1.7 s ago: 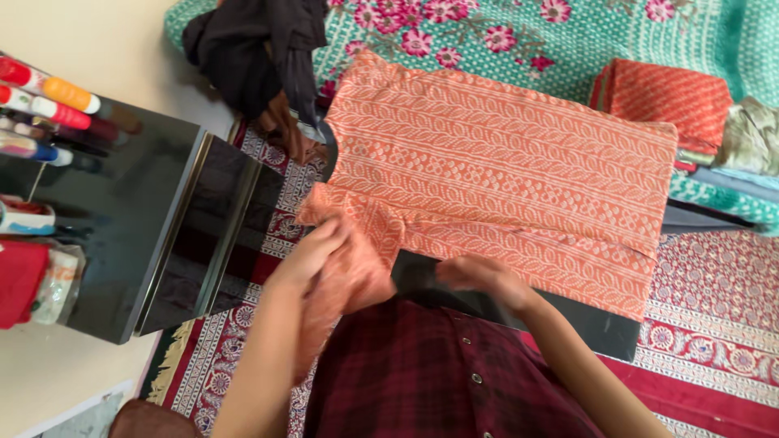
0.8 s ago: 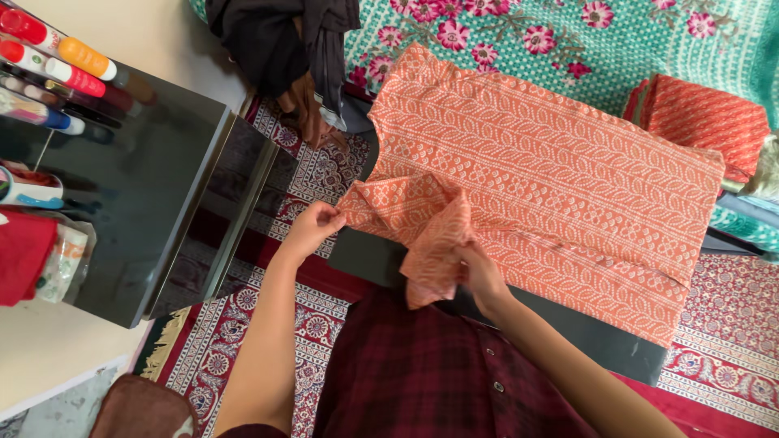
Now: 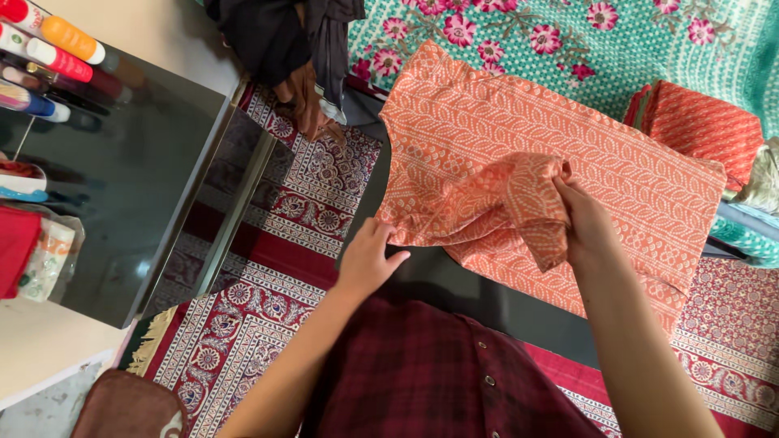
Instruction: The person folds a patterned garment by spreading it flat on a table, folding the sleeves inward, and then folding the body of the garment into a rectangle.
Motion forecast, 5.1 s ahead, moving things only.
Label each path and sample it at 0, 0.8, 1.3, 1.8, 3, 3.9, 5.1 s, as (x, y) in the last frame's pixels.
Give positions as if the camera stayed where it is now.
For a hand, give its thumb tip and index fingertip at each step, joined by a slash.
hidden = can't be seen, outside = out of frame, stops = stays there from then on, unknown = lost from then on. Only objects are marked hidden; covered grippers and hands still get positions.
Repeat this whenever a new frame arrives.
left hand: (404, 256)/(391, 233) (388, 232)/(381, 224) (347, 208)/(338, 200) (343, 210)/(338, 203) (345, 209)/(330, 198) (384, 224)/(362, 200) (392, 230)/(359, 209)
right hand: (558, 179)/(545, 172) (506, 234)/(517, 229) (537, 183)/(533, 184) (574, 159)/(581, 144) (481, 185)/(496, 184) (582, 295)/(619, 293) (606, 304)/(631, 285)

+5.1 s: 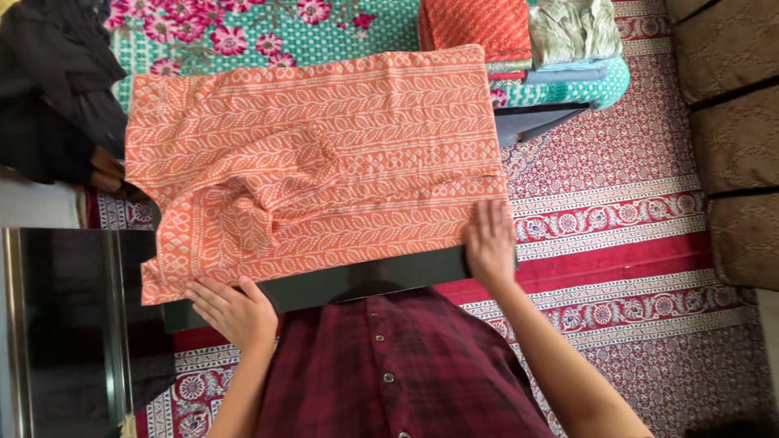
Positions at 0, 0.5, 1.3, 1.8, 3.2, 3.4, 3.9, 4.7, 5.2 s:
orange garment with white leaf pattern: (316, 168) (316, 168) (316, 168) (336, 171) (347, 182) (344, 188) (342, 180) (339, 169) (330, 186)
left hand: (244, 278)/(199, 277) (245, 282)/(199, 280) (309, 266)/(288, 240) (300, 267)/(278, 244) (185, 303)/(158, 293) (170, 280)/(147, 263) (171, 251)/(168, 249) (170, 238)/(161, 233) (339, 257)/(340, 242)
right hand: (471, 232)/(479, 206) (517, 183)/(507, 168) (498, 241)/(518, 224) (533, 228)/(516, 231) (472, 218)/(461, 202) (466, 205)/(462, 189) (483, 204)/(487, 195) (517, 204)/(527, 192) (480, 221)/(479, 205)

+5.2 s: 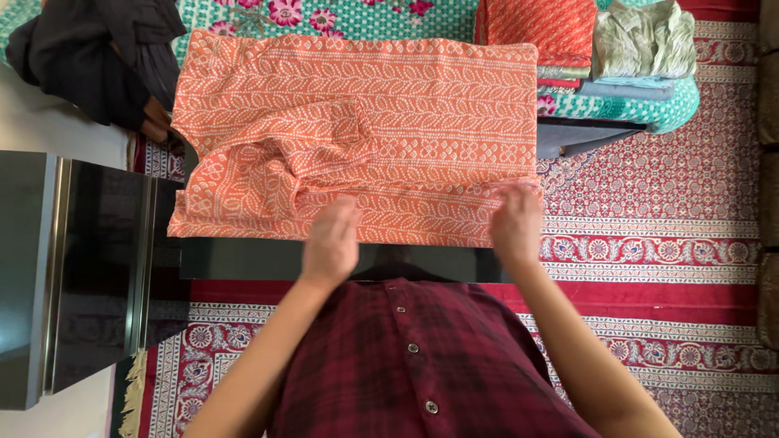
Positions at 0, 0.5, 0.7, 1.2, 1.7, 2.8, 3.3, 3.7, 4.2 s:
orange garment with white leaf pattern: (359, 141) (359, 141) (359, 141) (359, 141) (359, 141) (361, 168) (357, 168) (365, 166) (341, 183)
left hand: (356, 224)/(359, 209) (393, 238)/(391, 205) (395, 236)/(392, 205) (349, 245)/(338, 214) (327, 252)/(325, 246) (254, 244)/(222, 234) (261, 255)/(221, 247) stops
right hand: (503, 208)/(503, 192) (511, 201)/(517, 189) (529, 192)/(547, 177) (436, 230)/(450, 197) (397, 251)/(396, 215) (473, 229)/(513, 213) (420, 201)/(430, 180) (371, 140)/(391, 147) (373, 16)/(365, 15)

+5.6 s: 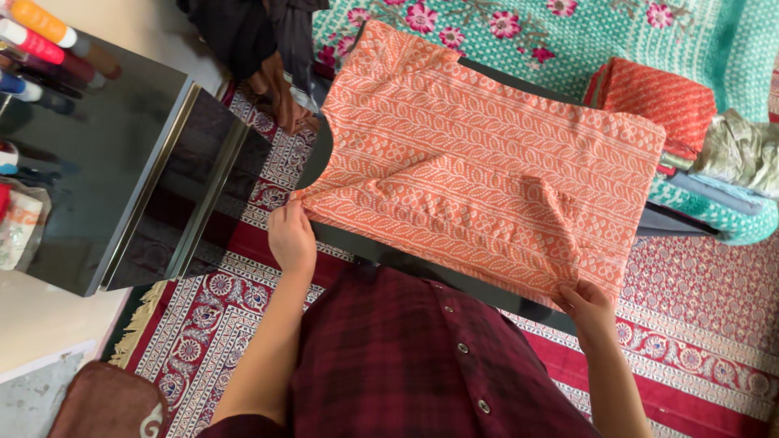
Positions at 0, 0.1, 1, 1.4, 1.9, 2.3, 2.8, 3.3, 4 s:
left hand: (302, 211)/(299, 199) (301, 209)/(298, 196) (301, 207)/(299, 199) (299, 209)/(296, 201) (301, 212)/(298, 204) (302, 216)/(299, 199) (289, 209)/(283, 197) (371, 227)/(366, 195) (351, 218)/(335, 191)
right hand: (564, 287)/(560, 282) (559, 286)/(558, 286) (561, 268)/(564, 271) (569, 212)/(571, 214) (502, 186)/(502, 171) (435, 179)/(432, 181) (458, 189)/(457, 173) (413, 214)/(418, 183) (513, 206)/(522, 183)

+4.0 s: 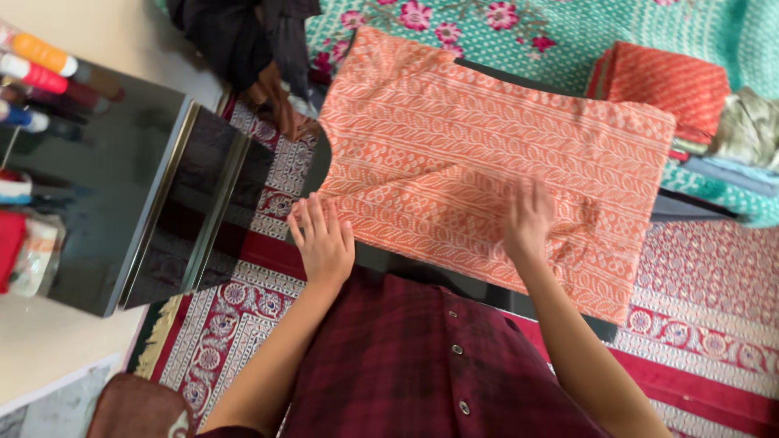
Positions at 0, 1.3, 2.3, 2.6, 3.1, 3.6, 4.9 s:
orange garment with white leaf pattern: (487, 180) (480, 197) (450, 225) (444, 220) (446, 217) (468, 219) (453, 231)
left hand: (348, 223)/(330, 197) (391, 226)/(378, 185) (337, 83)/(327, 75) (337, 60)/(331, 64) (323, 34)/(324, 41) (313, 40)/(316, 40) (267, 180)/(273, 178)
right hand: (512, 198)/(520, 173) (583, 283)/(612, 268) (579, 148)/(586, 135) (592, 156)/(599, 137) (649, 161)/(659, 153) (676, 196)/(684, 192) (643, 292)/(646, 281)

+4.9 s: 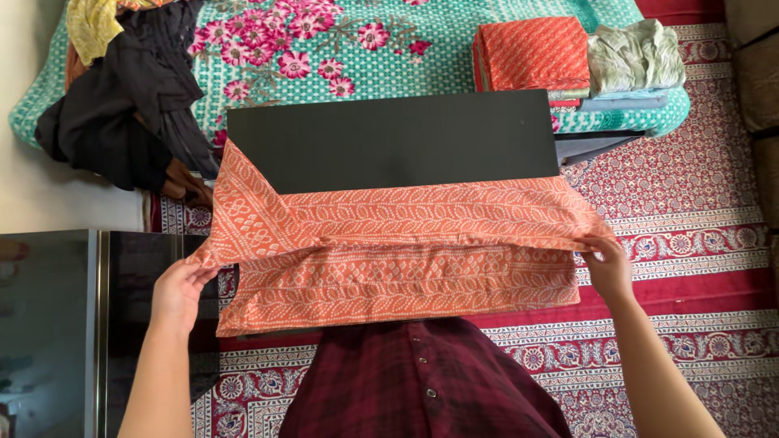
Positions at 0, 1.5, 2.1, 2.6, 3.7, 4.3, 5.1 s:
orange garment with white leaf pattern: (396, 253) (407, 257) (430, 255) (438, 256) (416, 242) (402, 252) (414, 262)
left hand: (194, 266)/(200, 262) (269, 266)/(270, 248) (245, 187)/(243, 199) (245, 204)/(247, 189) (290, 261)/(283, 265) (271, 247)/(266, 243) (258, 248)/(257, 254)
right hand: (585, 249)/(585, 238) (383, 249)/(379, 248) (442, 316)/(435, 301) (412, 284)/(429, 251) (526, 247)/(525, 243) (534, 243)/(540, 228) (576, 241)/(568, 245)

